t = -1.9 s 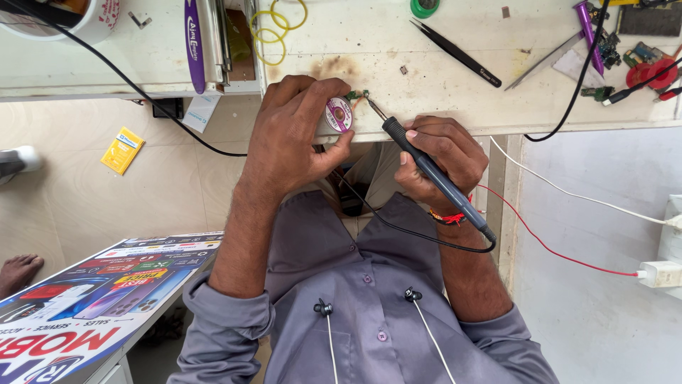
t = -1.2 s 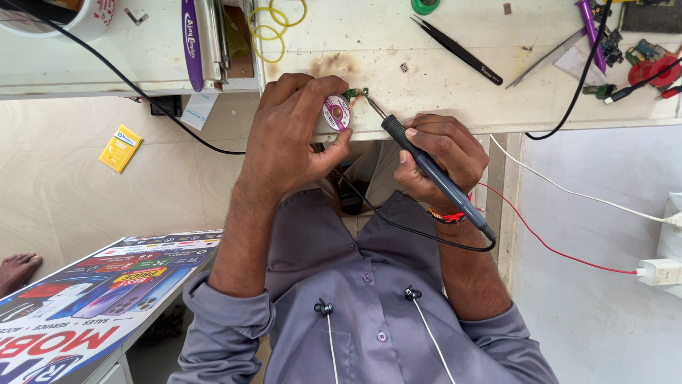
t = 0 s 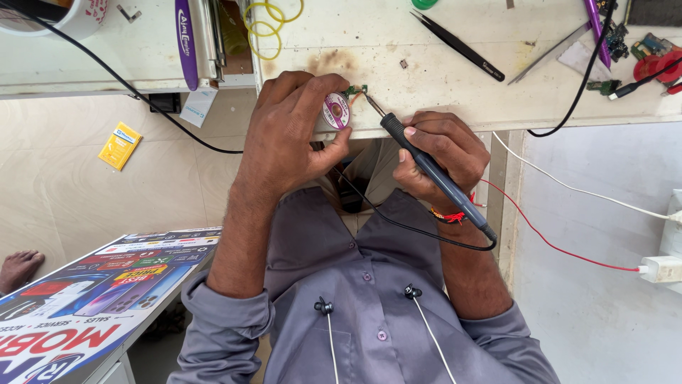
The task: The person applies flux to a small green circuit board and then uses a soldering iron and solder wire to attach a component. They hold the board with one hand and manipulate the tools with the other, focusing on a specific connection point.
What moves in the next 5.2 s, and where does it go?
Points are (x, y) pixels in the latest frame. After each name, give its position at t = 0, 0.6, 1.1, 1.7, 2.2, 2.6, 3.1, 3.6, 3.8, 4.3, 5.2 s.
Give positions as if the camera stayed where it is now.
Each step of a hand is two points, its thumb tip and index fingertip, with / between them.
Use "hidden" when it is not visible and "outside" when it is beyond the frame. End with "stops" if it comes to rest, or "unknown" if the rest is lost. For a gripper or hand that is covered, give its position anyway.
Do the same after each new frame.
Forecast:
purple and white desoldering wick spool: (336, 110) (335, 109) (335, 108) (332, 107) (318, 101) (334, 102) stops
left hand: (344, 126)/(341, 84) (344, 125)/(340, 84) (344, 124)/(340, 84) (342, 122)/(336, 81) (330, 119)/(316, 74) (343, 119)/(335, 73) (343, 119)/(336, 72) (344, 120)/(337, 70) (343, 119)/(336, 68) stops

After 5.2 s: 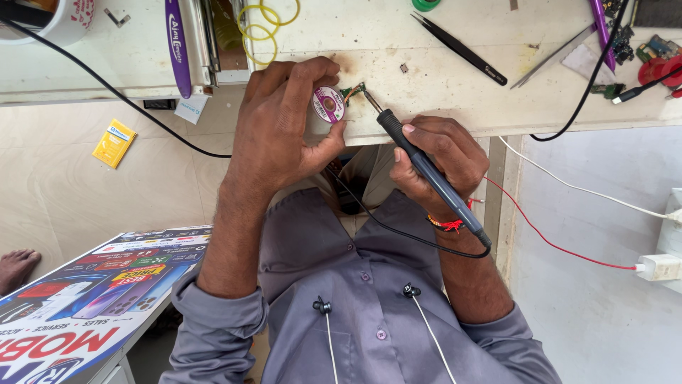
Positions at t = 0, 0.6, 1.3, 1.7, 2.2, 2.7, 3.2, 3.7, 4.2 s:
grey soldering iron: (425, 166) (425, 167) (424, 165) (425, 166) (426, 165) (428, 164) (442, 166) (440, 171) (437, 169)
left hand: (341, 120)/(331, 68) (341, 120)/(331, 67) (340, 118)/(342, 85) (339, 120)/(337, 79) (339, 124)/(342, 104) (340, 121)/(339, 84) (335, 123)/(322, 80) (344, 128)/(330, 77) (334, 129)/(316, 78)
right hand: (398, 146)/(409, 129) (398, 147)/(408, 129) (397, 146)/(408, 128) (398, 147)/(408, 129) (399, 147)/(410, 130) (401, 147)/(412, 130) (412, 143)/(427, 130) (406, 148)/(423, 133) (404, 148)/(422, 133)

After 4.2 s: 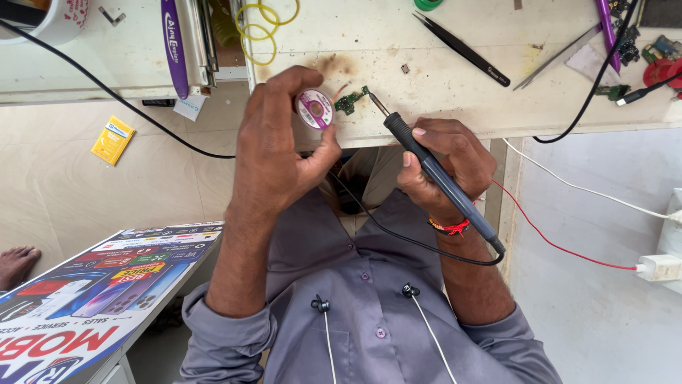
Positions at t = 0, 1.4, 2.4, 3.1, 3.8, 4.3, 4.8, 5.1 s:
purple and white desoldering wick spool: (314, 109) (333, 112) (328, 114) (334, 112) stops
left hand: (331, 129)/(312, 79) (347, 128)/(333, 75) (342, 132)/(324, 78) (349, 129)/(333, 74) stops

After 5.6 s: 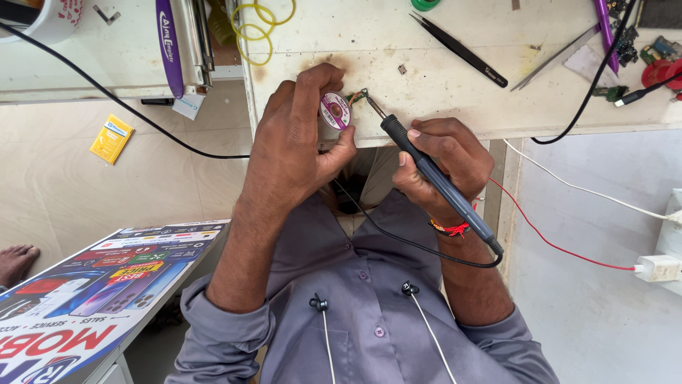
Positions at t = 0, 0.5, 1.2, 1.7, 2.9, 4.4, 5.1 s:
grey soldering iron: (433, 173) (440, 172) (442, 165) (440, 163) (432, 174) (448, 166) (461, 164)
purple and white desoldering wick spool: (335, 110) (330, 107) (296, 84) (310, 74) (296, 104) (294, 79) (294, 79)
small green circuit board: (355, 99) (355, 99) (355, 99) (355, 99) (355, 99) (357, 102) (390, 141)
left hand: (349, 126)/(333, 73) (346, 125)/(326, 74) (318, 134)/(288, 99) (333, 139)/(303, 94) (320, 117)/(301, 72) (351, 116)/(338, 107) (355, 175)/(337, 156)
right hand: (399, 151)/(414, 135) (410, 147)/(428, 135) (421, 147)/(439, 134) (419, 146)/(436, 134) (404, 150)/(419, 138) (426, 146)/(439, 130) (438, 141)/(451, 122)

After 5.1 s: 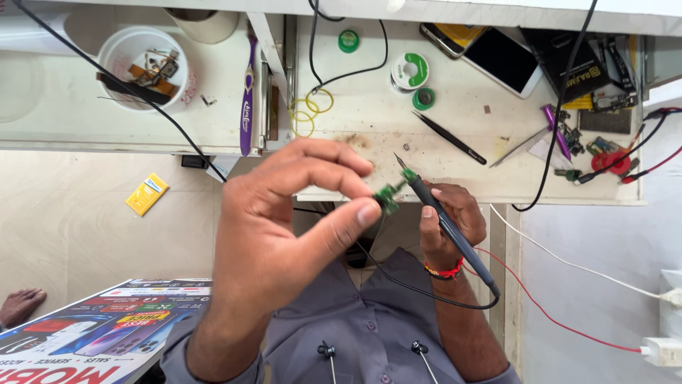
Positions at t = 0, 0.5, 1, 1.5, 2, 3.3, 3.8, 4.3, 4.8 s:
grey soldering iron: (445, 223) (441, 217) (441, 219) (442, 221) (443, 223) (441, 222) (439, 223) (438, 220) (430, 205)
small green circuit board: (392, 193) (408, 221) (407, 222) (438, 335) (425, 314) (394, 221) (457, 366) (418, 333) (342, 229)
left hand: (371, 212)/(361, 200) (384, 241)/(376, 228) (384, 241)/(376, 230) (406, 340)/(387, 320) (399, 337)/(381, 315) (390, 261)/(373, 247) (390, 357)/(374, 362) (390, 336)/(374, 326) (339, 246)/(329, 240)
right hand: (427, 204)/(437, 192) (421, 201)/(433, 187) (420, 202)/(431, 188) (423, 200)/(433, 187) (423, 203)/(432, 191) (423, 204)/(431, 191) (420, 203)/(428, 190) (419, 203)/(429, 188) (403, 195)/(417, 173)

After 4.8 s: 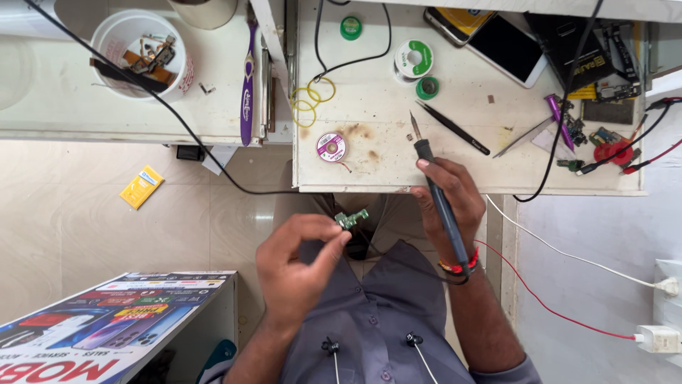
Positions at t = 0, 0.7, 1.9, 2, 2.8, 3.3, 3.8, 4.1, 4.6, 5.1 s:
grey soldering iron: (439, 195) (440, 195) (438, 200) (438, 200) (444, 205) stops
small green circuit board: (351, 220) (379, 255) (382, 247) (380, 236) (407, 280) (433, 366) (440, 369) (445, 371) (452, 375) (390, 234)
left hand: (347, 237)/(337, 232) (375, 265)/(360, 270) (379, 259)/(365, 260) (370, 246)/(357, 243) (388, 293)/(369, 291) (406, 371)/(381, 362) (389, 344)/(351, 370) (391, 363)/(348, 383) (392, 372)/(353, 381) (375, 250)/(363, 252)
right hand: (411, 185)/(427, 163) (420, 178)/(429, 162) (418, 181)/(422, 167) (420, 182)/(426, 169) (429, 186)/(441, 168) (427, 187)/(438, 168) (426, 187)/(436, 168) (427, 187)/(438, 168) (424, 188)/(436, 170) (430, 191)/(448, 173)

